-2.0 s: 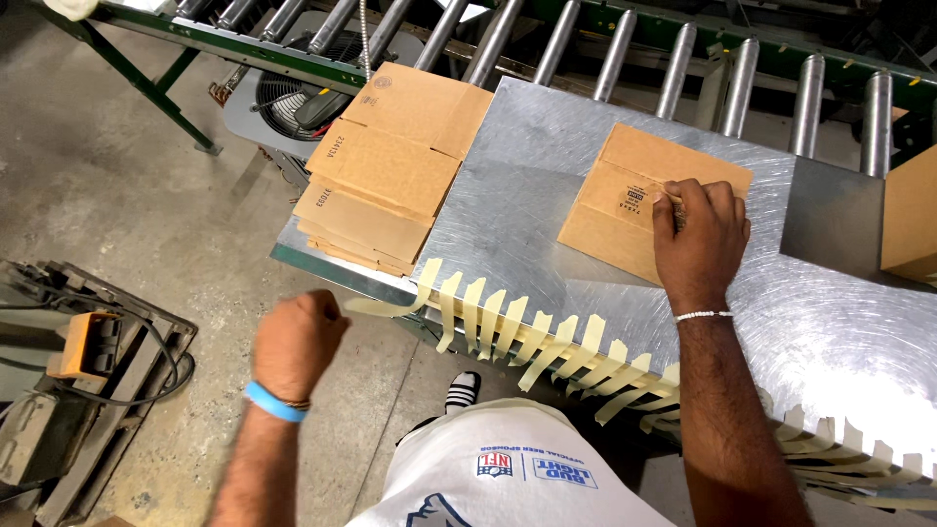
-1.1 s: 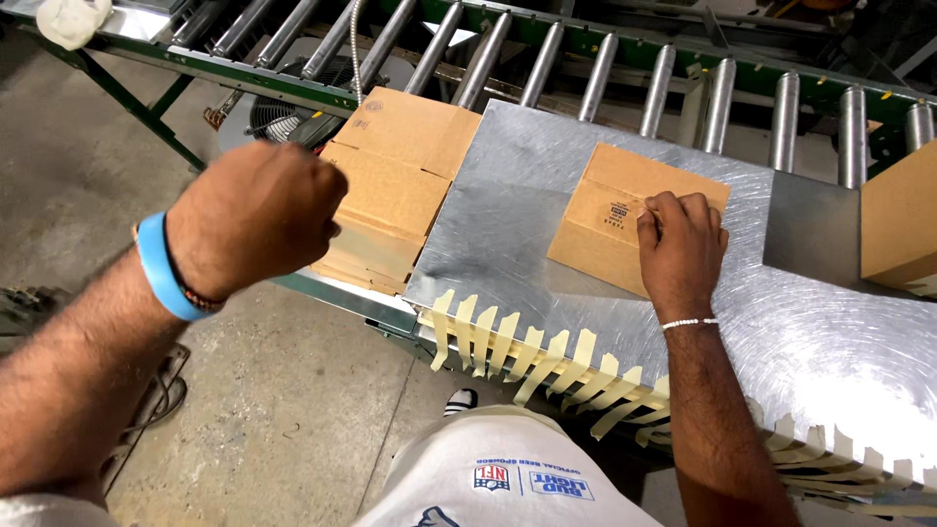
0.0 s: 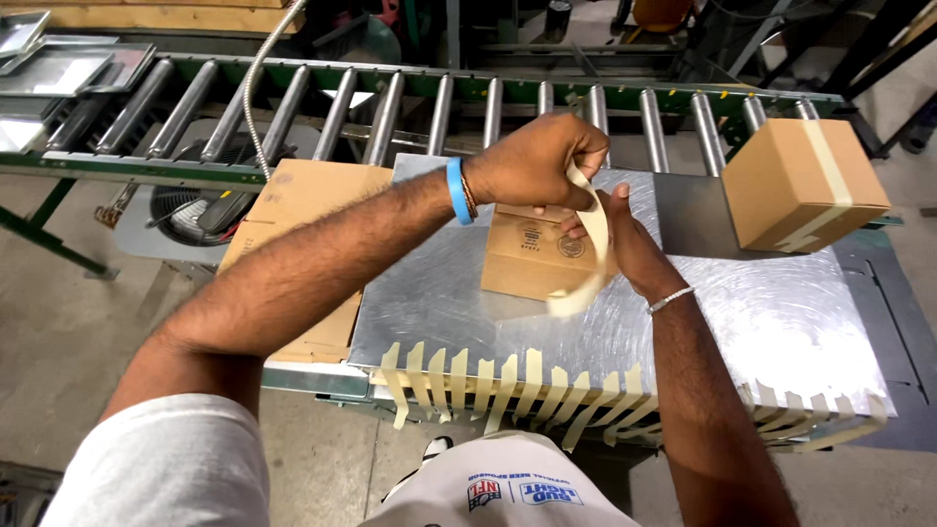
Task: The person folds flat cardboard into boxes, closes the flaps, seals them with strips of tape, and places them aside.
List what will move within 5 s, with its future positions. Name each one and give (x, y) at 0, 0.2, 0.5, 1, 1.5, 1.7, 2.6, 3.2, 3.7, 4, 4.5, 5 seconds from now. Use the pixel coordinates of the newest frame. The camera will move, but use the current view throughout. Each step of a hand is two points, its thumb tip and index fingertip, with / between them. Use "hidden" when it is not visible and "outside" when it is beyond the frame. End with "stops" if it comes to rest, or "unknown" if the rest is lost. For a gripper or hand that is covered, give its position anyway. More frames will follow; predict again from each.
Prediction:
strip of masking tape: (597, 249) (591, 253) (563, 233) (557, 228) (562, 222) (554, 219) (543, 218) stops
left hand: (593, 194)/(583, 177) (594, 189)/(581, 170) (587, 185)/(564, 163) (578, 177)/(564, 155) (533, 187)/(525, 178) (509, 194)/(498, 187) (486, 206)/(480, 202) (487, 210)/(483, 208) (481, 214)/(479, 209) (483, 217)/(484, 209) (488, 223)/(481, 212) (477, 239)/(483, 207)
right hand: (625, 183)/(566, 212) (634, 186)/(566, 200) (573, 215)/(572, 232) (565, 230)/(562, 224) (576, 233)/(573, 237) (567, 228)/(574, 235) (553, 217)/(564, 239) stops

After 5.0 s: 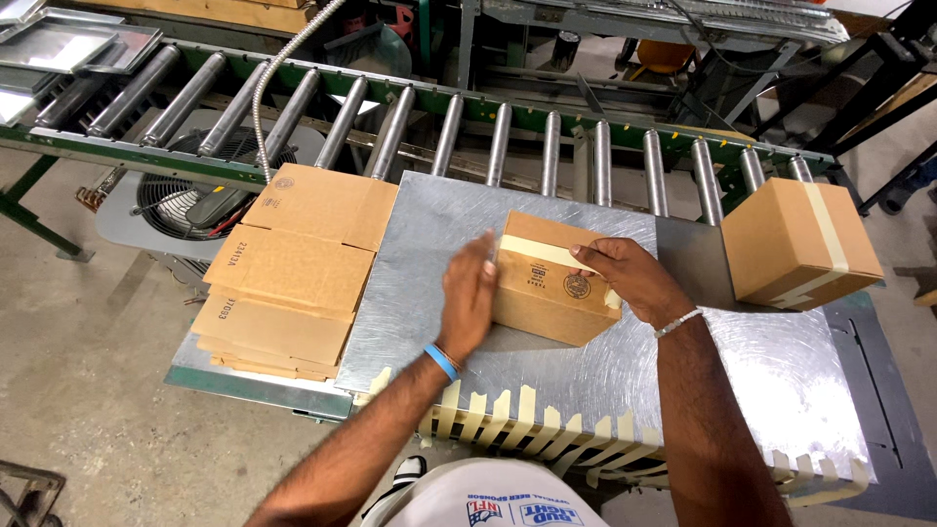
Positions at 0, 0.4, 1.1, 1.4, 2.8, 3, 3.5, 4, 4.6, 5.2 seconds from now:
strip of masking tape: (553, 253) (547, 251) (555, 252) (564, 256) (576, 271) (580, 276) (596, 260) (590, 261) (586, 213) (593, 261)
left hand: (484, 266)/(492, 234) (501, 275)/(496, 247) (530, 273)/(530, 235) stops
right hand: (564, 250)/(570, 271) (564, 250)/(572, 271) (577, 258)/(585, 272) (593, 265)/(595, 267) (645, 310)/(641, 300) (658, 300)/(656, 292) (694, 265)/(697, 255) (680, 276)/(683, 267) (666, 164)/(669, 159) (686, 272)/(691, 262)

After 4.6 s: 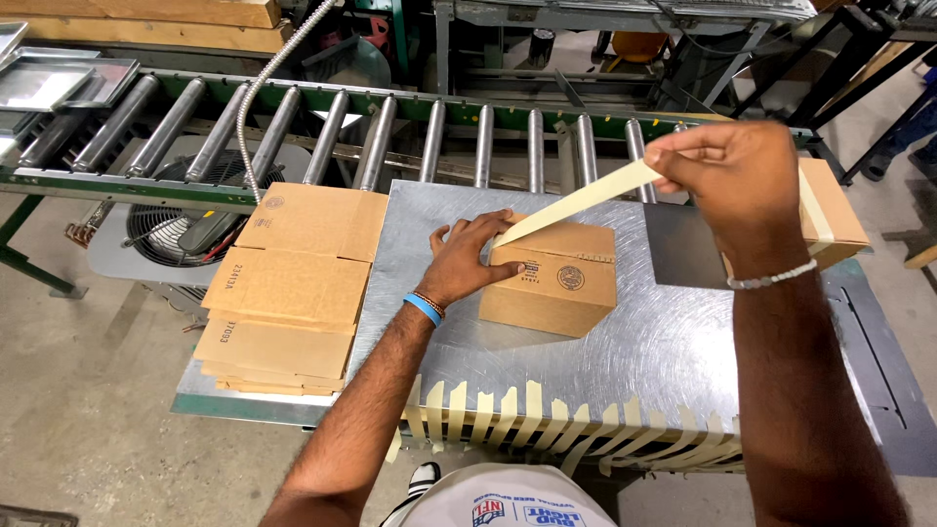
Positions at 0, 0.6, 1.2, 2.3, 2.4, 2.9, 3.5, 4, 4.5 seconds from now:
strip of masking tape: (571, 203) (584, 251) (578, 258) (561, 257) stops
left hand: (520, 270)/(514, 237) (519, 272)/(516, 236) (518, 272)/(515, 237) (510, 271)/(496, 255) (509, 270)/(492, 250) (528, 274)/(499, 242) (609, 288)/(554, 245) (625, 306)/(606, 250) (619, 317)/(619, 265)
right hand: (647, 151)/(648, 146) (677, 255)/(681, 245) (658, 264)/(662, 258) (605, 288)/(606, 279) (606, 289)/(606, 280) (602, 289)/(602, 281) (598, 286)/(597, 278) (603, 291)/(598, 280) (600, 282)/(601, 275)

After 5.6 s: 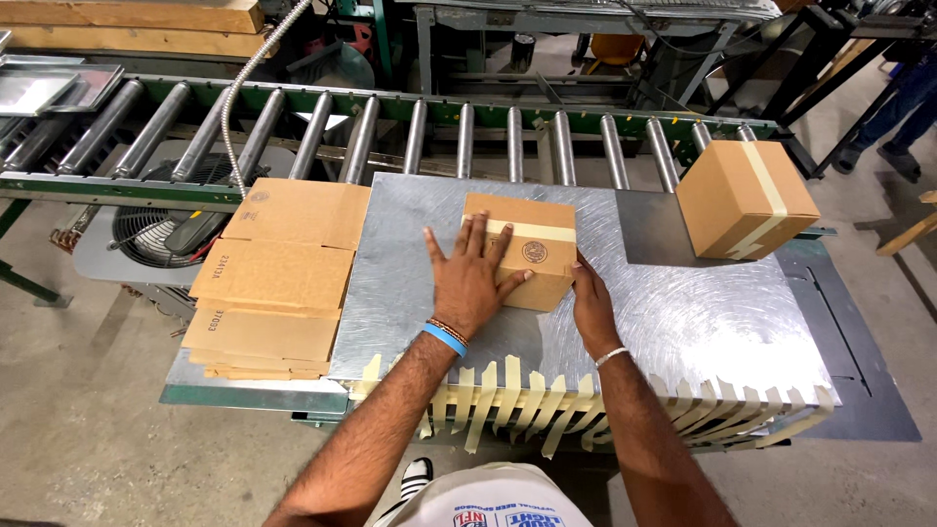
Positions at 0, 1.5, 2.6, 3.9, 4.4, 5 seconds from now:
small cardboard box with round stamp: (518, 252) (525, 225) (587, 216) (587, 214) (589, 213) (654, 173)
strip of masking tape: (530, 230) (551, 201) (614, 192) (613, 195) (617, 192) (696, 154)
left hand: (532, 272)/(507, 226) (526, 234)/(491, 222) (586, 214)/(559, 199) (586, 214)/(558, 199) (588, 212)/(560, 197) (718, 185)/(643, 159)
right hand: (575, 262)/(571, 240) (582, 234)/(609, 205) (590, 266)/(621, 220) (588, 258)/(622, 223) (616, 237)/(627, 218) (701, 208)/(715, 173)

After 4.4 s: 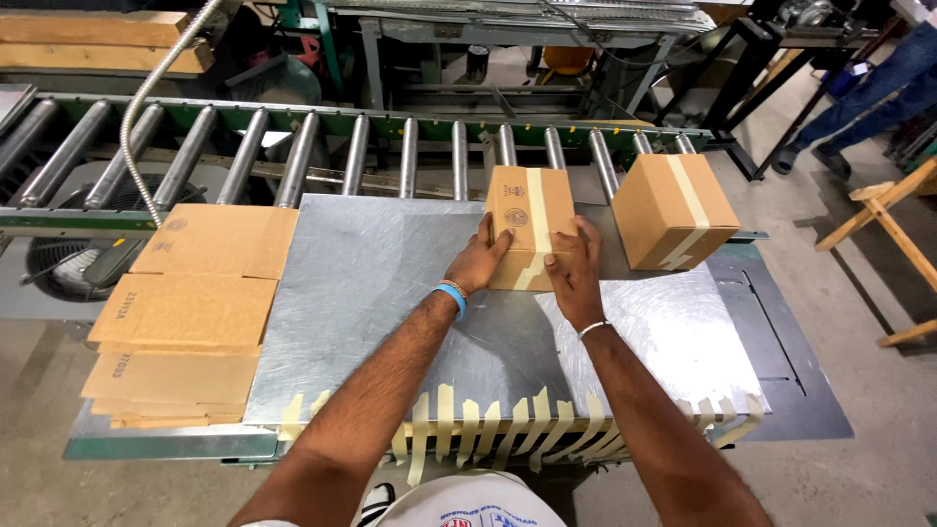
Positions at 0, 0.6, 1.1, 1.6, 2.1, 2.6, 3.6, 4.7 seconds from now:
small cardboard box with round stamp: (530, 227) (596, 185) (702, 133) (703, 147) (664, 160) stops
strip of masking tape: (537, 211) (606, 173) (745, 103) (738, 119) (733, 120) hidden hidden hidden
plain folding cardboard box: (201, 275) (201, 275) (201, 275) (201, 275) (201, 275) (201, 275) (205, 282) (393, 272)
left hand: (514, 230)/(490, 215) (626, 205)/(563, 176) (761, 136)/(662, 117) (716, 143)/(646, 126) (454, 234)/(436, 220) (247, 332)/(225, 325) (93, 314)/(98, 324) (261, 295)/(267, 299)
right hand: (544, 255)/(555, 235) (624, 224)/(635, 188) (785, 132)/(781, 110) (796, 131)/(800, 119) (543, 250)/(551, 225) (414, 335)/(410, 313) (381, 346)/(376, 332) (470, 312)/(480, 276)

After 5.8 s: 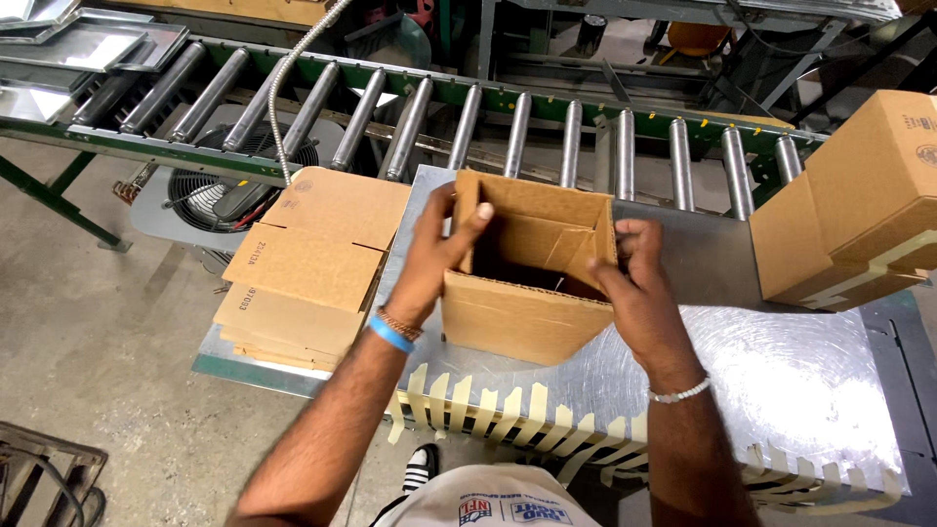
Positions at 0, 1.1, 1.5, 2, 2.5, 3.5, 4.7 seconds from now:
strip of masking tape: (395, 413) (395, 413) (395, 413) (396, 401) (396, 394) (439, 295) (534, 245)
left hand: (495, 207)/(470, 179) (470, 248)/(481, 210) (342, 314)/(361, 318) (390, 404)/(389, 393) (391, 398)/(393, 400) (429, 283)/(417, 289) (491, 243)/(504, 213)
right hand: (597, 263)/(617, 228) (549, 272)/(568, 236) (553, 279)/(544, 247) (557, 276)/(547, 246) (557, 276)/(548, 247) (571, 254)/(558, 250) (584, 238)/(574, 260)

